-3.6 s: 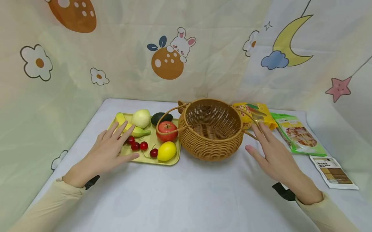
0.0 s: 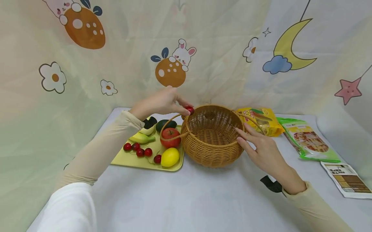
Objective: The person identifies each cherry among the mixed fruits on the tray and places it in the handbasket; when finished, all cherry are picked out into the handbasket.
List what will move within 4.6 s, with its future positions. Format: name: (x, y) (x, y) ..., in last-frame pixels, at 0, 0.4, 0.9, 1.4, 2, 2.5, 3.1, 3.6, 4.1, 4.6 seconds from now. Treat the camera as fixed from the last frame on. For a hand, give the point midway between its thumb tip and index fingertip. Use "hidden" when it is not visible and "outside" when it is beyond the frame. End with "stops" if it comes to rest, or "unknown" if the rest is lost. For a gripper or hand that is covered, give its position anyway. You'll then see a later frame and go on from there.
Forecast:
red cherry: (189, 110) (212, 108) (225, 116) (224, 123) (221, 144) (221, 144) (221, 144) hidden hidden hidden
left hand: (193, 112) (215, 111) (229, 118) (228, 125) (229, 124) (229, 117) (198, 108) (149, 129) (123, 147) (126, 147)

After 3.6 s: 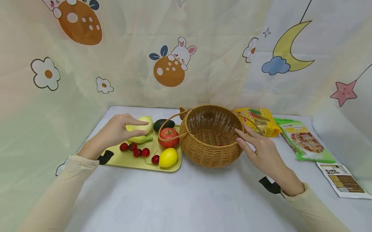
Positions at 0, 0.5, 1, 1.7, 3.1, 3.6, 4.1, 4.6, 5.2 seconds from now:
red cherry: (124, 147) (124, 147) (124, 147) (124, 147) (104, 141) (140, 123) (174, 114) (203, 116) (219, 119)
left hand: (147, 129) (120, 147) (123, 147) (126, 148) (105, 141) (140, 123) (176, 114) (205, 117) (223, 120)

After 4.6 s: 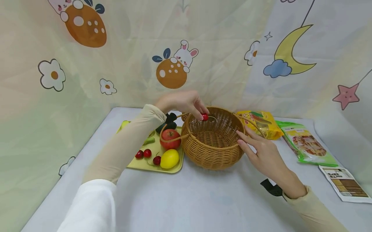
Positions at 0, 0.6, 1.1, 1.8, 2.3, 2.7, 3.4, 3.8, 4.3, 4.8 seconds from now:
red cherry: (205, 117) (221, 121) (224, 127) (222, 128) (222, 136) (219, 135) stops
left hand: (206, 119) (224, 122) (227, 127) (226, 129) (226, 129) (226, 130) (228, 126) (217, 113) (174, 117) (139, 139)

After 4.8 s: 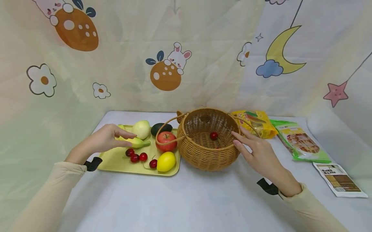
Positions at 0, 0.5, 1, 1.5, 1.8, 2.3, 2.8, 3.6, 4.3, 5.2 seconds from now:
red cherry: (130, 153) (130, 153) (131, 153) (132, 152) (132, 153) (131, 153) (125, 150) (140, 129) (196, 116) (218, 121)
left hand: (134, 142) (121, 155) (132, 154) (132, 154) (133, 154) (132, 154) (125, 153) (141, 130) (197, 117) (221, 122)

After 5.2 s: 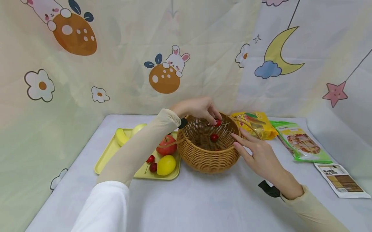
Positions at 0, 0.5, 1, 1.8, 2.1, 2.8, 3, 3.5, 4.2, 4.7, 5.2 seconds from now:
red cherry: (217, 122) (224, 129) (221, 132) (204, 148) stops
left hand: (221, 123) (226, 130) (224, 133) (224, 134) (224, 134) (226, 121) (219, 113) (163, 120) (128, 159) (136, 162) (139, 163)

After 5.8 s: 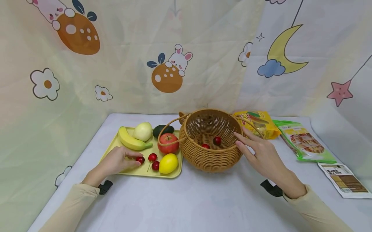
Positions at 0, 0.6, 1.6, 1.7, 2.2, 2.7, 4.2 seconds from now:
red cherry: (140, 160) (138, 157) (176, 125) (184, 123) (211, 121) (221, 127) hidden
left hand: (141, 161) (140, 159) (178, 126) (186, 124) (214, 123) (225, 129) (222, 133)

